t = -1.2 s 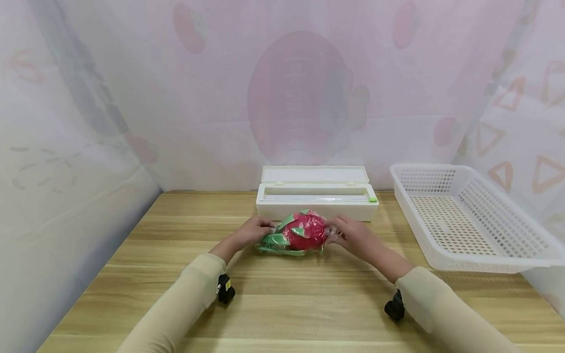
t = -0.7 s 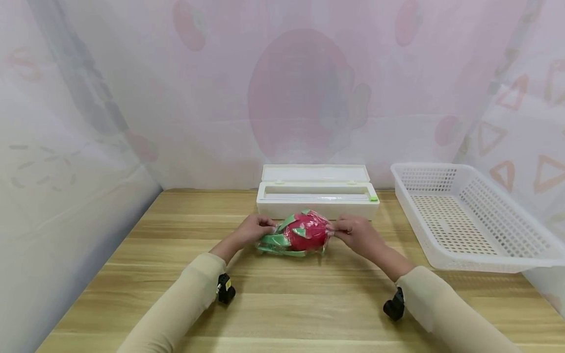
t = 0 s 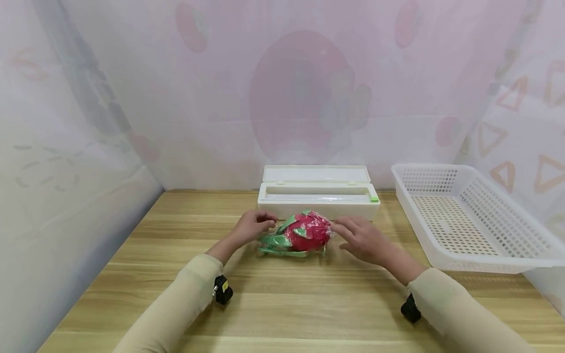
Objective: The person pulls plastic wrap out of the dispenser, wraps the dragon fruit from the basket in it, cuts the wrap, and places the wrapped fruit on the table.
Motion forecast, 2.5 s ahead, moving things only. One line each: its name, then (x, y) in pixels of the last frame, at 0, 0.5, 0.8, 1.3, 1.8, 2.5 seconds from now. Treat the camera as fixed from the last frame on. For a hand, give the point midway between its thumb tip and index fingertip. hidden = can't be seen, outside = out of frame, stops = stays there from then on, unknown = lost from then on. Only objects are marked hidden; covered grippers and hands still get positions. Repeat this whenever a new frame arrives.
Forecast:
left hand: (268, 222) (271, 228) (270, 229) (271, 232) stops

